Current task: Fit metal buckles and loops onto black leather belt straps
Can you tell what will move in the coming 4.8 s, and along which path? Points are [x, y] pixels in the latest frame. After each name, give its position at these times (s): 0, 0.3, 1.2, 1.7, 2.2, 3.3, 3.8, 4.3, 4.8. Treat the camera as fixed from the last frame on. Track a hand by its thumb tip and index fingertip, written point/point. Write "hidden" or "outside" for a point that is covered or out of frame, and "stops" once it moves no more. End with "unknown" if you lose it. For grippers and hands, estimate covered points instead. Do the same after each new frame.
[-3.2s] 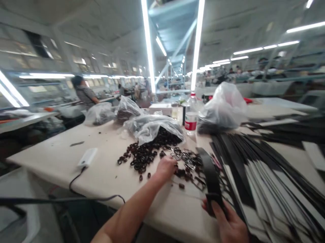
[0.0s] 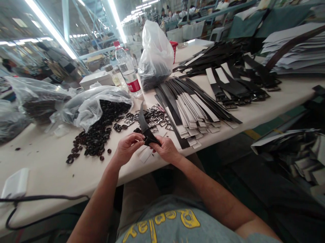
left hand: [144, 142]/[142, 145] [146, 142]/[146, 145] [148, 145]/[146, 141] [146, 139]/[145, 138] [149, 139]/[151, 137] [150, 145]/[149, 141] [150, 142]/[149, 144] [148, 143]/[152, 142] [151, 139]/[147, 138]

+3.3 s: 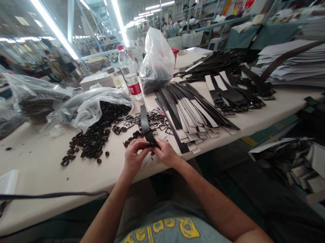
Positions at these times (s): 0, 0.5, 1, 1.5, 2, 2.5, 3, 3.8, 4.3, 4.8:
black leather strap with buckle: [146, 128] [148, 127] [147, 127] [146, 129] [148, 129] [146, 131] [133, 130] [128, 127] [133, 130] [142, 131]
left hand: [150, 148]/[149, 144] [149, 146]/[149, 147] [148, 147]/[152, 146] [151, 143]/[147, 142] [153, 143]/[153, 141] [150, 140]/[151, 140] [148, 138]/[148, 136] [150, 143]/[153, 139] [148, 146]/[154, 138] [152, 144]/[155, 135]
right hand: [151, 147]/[149, 147] [153, 147]/[151, 147] [151, 151]/[149, 147] [151, 144]/[151, 146] [156, 142]/[154, 145] [154, 145]/[154, 148] [151, 147]/[152, 150] [150, 147]/[152, 151] [151, 147]/[150, 147] [155, 144]/[154, 148]

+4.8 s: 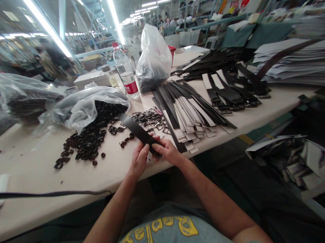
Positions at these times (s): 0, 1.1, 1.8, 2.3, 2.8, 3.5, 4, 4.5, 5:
black leather strap with buckle: [139, 132] [137, 132] [130, 128] [130, 123] [129, 131] [134, 130] [140, 135] [139, 133] [143, 130]
left hand: [149, 144]/[152, 135] [148, 146]/[150, 140] [145, 142]/[146, 143] [150, 145]/[151, 143] [150, 143]/[148, 140] [146, 146]/[151, 140] [148, 150]/[148, 144] [145, 146]/[146, 143] [147, 144]/[149, 141]
right hand: [152, 145]/[151, 148] [150, 144]/[150, 148] [149, 144]/[148, 143] [151, 143]/[151, 145] [148, 147]/[144, 142] [149, 147]/[147, 146] [150, 146]/[150, 149] [149, 146]/[148, 149] [150, 141]/[150, 145]

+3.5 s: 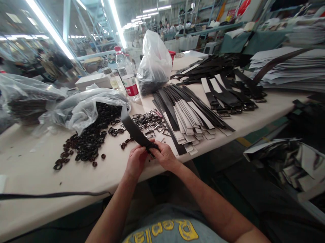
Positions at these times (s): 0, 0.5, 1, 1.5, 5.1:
black leather strap with buckle: [135, 132] [141, 136] [139, 135] [144, 132] hidden
left hand: [146, 147]/[152, 141] [148, 151]/[148, 146] [145, 148]/[146, 145] [147, 146]/[150, 143] unknown
right hand: [150, 148]/[148, 147] [151, 147]/[150, 151] [150, 148]/[148, 150] [150, 143]/[151, 147] [213, 104]/[211, 102]

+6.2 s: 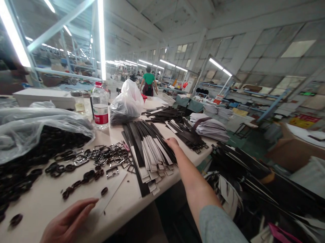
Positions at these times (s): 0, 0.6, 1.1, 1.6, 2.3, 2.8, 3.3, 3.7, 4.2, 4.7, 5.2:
black leather strap with slot: [170, 145] [166, 139] [100, 188] [105, 211] [112, 220] [112, 222] [126, 206] [125, 213] [124, 210] [126, 203] [120, 194]
left hand: [89, 208]/[93, 204] [89, 208]/[92, 204] [68, 187]/[101, 175] [91, 202]/[94, 196] [105, 216]/[103, 218] [107, 226]/[109, 210] [99, 231]/[103, 239] [112, 210]/[115, 217] [108, 200]/[110, 213] [90, 172]/[88, 175] [107, 190]/[103, 186]
right hand: [163, 140]/[166, 142] [163, 133]/[160, 129] [138, 194]/[125, 192] [121, 234]/[121, 206] [105, 231]/[109, 214] [114, 221]/[114, 227] [127, 207]/[127, 211] [124, 218]/[122, 215] [124, 211]/[123, 215] [126, 204]/[126, 207] [119, 195]/[119, 198]

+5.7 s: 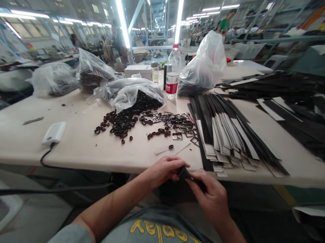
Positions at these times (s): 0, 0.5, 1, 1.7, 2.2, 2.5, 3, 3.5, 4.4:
black leather strap with slot: [189, 176] [185, 174] [196, 179] [193, 172] [195, 171] [189, 169] [188, 170] [187, 171] [185, 170]
small dark brown loop: [171, 147] [171, 147] [171, 147] [171, 147] [156, 141] [151, 140] [151, 140] [151, 140] hidden
left hand: [186, 162]/[188, 168] [185, 169]/[193, 164] [194, 182]/[208, 176] [190, 162]/[198, 161] [157, 143]/[157, 142] [155, 132]/[156, 131] [160, 131]/[162, 129] [156, 128]/[157, 126] [168, 129]/[166, 128]
right hand: [188, 178]/[188, 180] [183, 177]/[183, 171] [190, 183]/[185, 182] [194, 180]/[191, 186] [197, 177]/[193, 180] [191, 176]/[188, 180] [190, 176]/[187, 180] [189, 177]/[186, 179] [188, 177]/[185, 178]

